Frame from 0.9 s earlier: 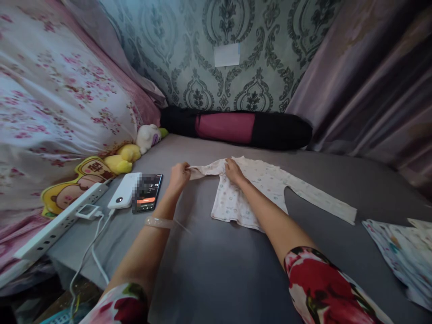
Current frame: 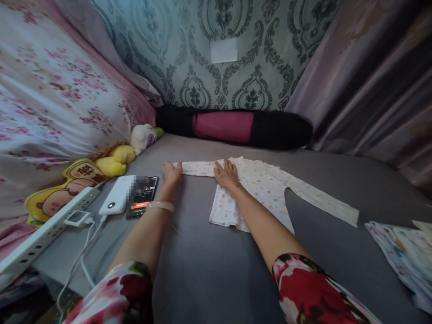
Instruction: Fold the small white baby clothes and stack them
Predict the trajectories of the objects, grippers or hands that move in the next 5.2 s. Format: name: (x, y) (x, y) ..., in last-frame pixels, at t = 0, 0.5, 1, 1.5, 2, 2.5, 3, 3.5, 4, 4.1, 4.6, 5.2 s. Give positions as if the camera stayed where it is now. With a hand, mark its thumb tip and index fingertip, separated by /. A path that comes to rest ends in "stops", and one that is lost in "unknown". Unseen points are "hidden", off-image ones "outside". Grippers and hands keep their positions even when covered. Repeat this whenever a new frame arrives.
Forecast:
left hand: (180, 163)/(174, 163) (179, 154)/(176, 152) (176, 166)/(176, 161) (210, 170)/(209, 169) (211, 169)/(208, 164) (206, 166)/(204, 163) (208, 186)/(204, 186) (216, 208)/(207, 212) (209, 206)/(202, 206) (215, 199)/(210, 196) (246, 205)/(245, 193) (257, 201)/(252, 197)
right hand: (216, 169)/(216, 162) (216, 168)/(223, 161) (214, 169)/(218, 162) (224, 163)/(221, 161) (228, 161)/(224, 156) (222, 180)/(221, 173) (269, 214)/(263, 211) (283, 228)/(289, 236) (284, 226)/(290, 233) (279, 216)/(282, 217) (251, 205)/(250, 192) (271, 190)/(267, 188)

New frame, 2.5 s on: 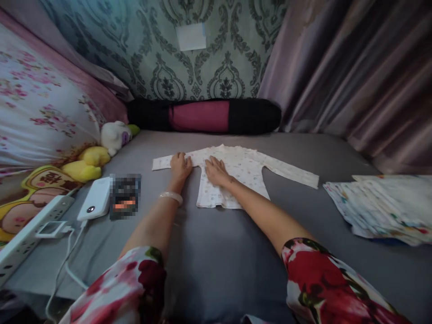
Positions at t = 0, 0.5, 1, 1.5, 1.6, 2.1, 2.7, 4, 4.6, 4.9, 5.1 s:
left hand: (189, 158)/(186, 154) (193, 175)/(189, 176) (202, 194)/(195, 199) (196, 193)/(190, 195) (201, 187)/(196, 184) (230, 186)/(229, 177) (239, 181)/(235, 179) (257, 180)/(261, 173) stops
right hand: (206, 168)/(205, 162) (250, 190)/(245, 188) (262, 200)/(268, 206) (263, 198)/(268, 203) (259, 191)/(261, 191) (234, 186)/(233, 175) (250, 170)/(247, 169) (306, 179)/(306, 176) (305, 173)/(302, 167) (299, 155)/(296, 155) (287, 146)/(290, 146)

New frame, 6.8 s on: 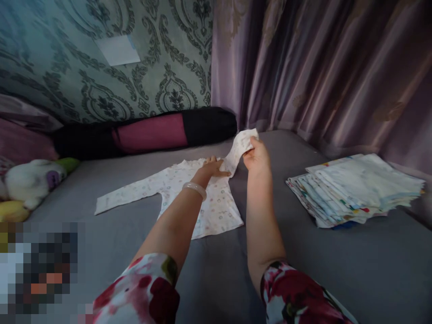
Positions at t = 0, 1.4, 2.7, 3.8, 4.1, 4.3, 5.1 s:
left hand: (231, 175)/(223, 162) (175, 167)/(175, 162) (180, 178)/(182, 169) (180, 180)/(182, 170) (179, 180)/(182, 171) (179, 181)/(182, 171) (141, 184)/(140, 182)
right hand: (249, 135)/(251, 134) (188, 162)/(182, 168) (207, 171)/(215, 163) (204, 174)/(214, 164) (191, 179)/(198, 168) (184, 182)/(187, 171) (174, 178)/(176, 170)

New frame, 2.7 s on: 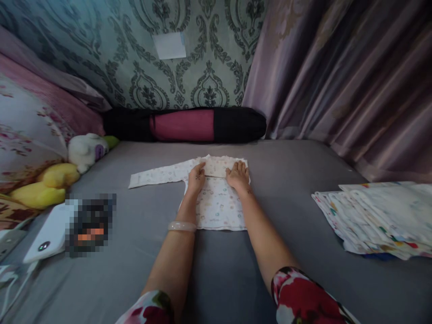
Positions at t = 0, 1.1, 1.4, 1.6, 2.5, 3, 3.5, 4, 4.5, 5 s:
left hand: (202, 171)/(205, 163) (202, 173)/(205, 164) (201, 173)/(205, 165) (201, 174)/(205, 165) (168, 170)/(167, 168) (153, 179)/(141, 181) (151, 176)/(147, 176) (151, 167)/(149, 173) (150, 157)/(149, 156) (176, 150)/(173, 143)
right hand: (229, 169)/(237, 163) (226, 171)/(236, 164) (212, 174)/(220, 165) (206, 175)/(209, 166) (198, 170)/(200, 163) (199, 166)/(202, 159) (197, 161)/(201, 156) (188, 173)/(190, 164) (182, 168)/(185, 161) (208, 152)/(200, 154)

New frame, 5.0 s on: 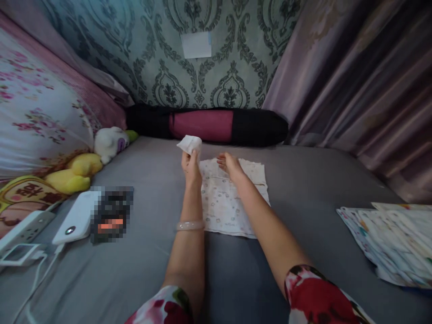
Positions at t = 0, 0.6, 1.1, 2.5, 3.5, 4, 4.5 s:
left hand: (195, 149)/(193, 142) (234, 169)/(239, 160) (211, 168)/(214, 159) (222, 171)/(221, 166) (224, 171)/(219, 163) (224, 171)/(220, 164) (221, 187)/(219, 176)
right hand: (225, 153)/(216, 155) (248, 157)/(234, 165) (242, 168)/(241, 162) (227, 174)/(228, 166) (245, 170)/(247, 166) (243, 171)/(242, 163) (242, 195)/(240, 182)

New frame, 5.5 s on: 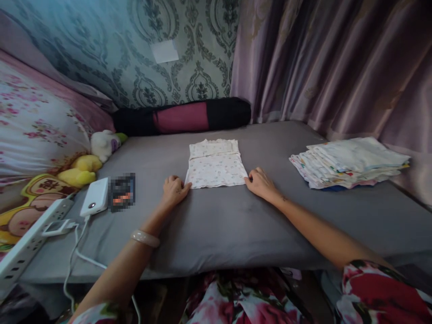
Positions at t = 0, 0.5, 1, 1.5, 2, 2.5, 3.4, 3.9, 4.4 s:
white patterned baby shirt: (215, 164) (215, 164) (214, 156) (215, 153) stops
left hand: (189, 184)/(184, 188) (190, 179)/(186, 180) (186, 164)/(187, 162) (192, 160)/(192, 154) (192, 147)/(191, 151) (193, 143)/(192, 147) (193, 160)/(188, 163) (191, 161)/(189, 161) (207, 151)/(209, 145)
right hand: (246, 178)/(249, 179) (247, 175)/(248, 177) (244, 166)/(242, 159) (240, 149)/(240, 153) (238, 143)/(238, 147) (234, 138)/(237, 140) (238, 154)/(241, 158) (242, 158)/(242, 160) (210, 149)/(208, 143)

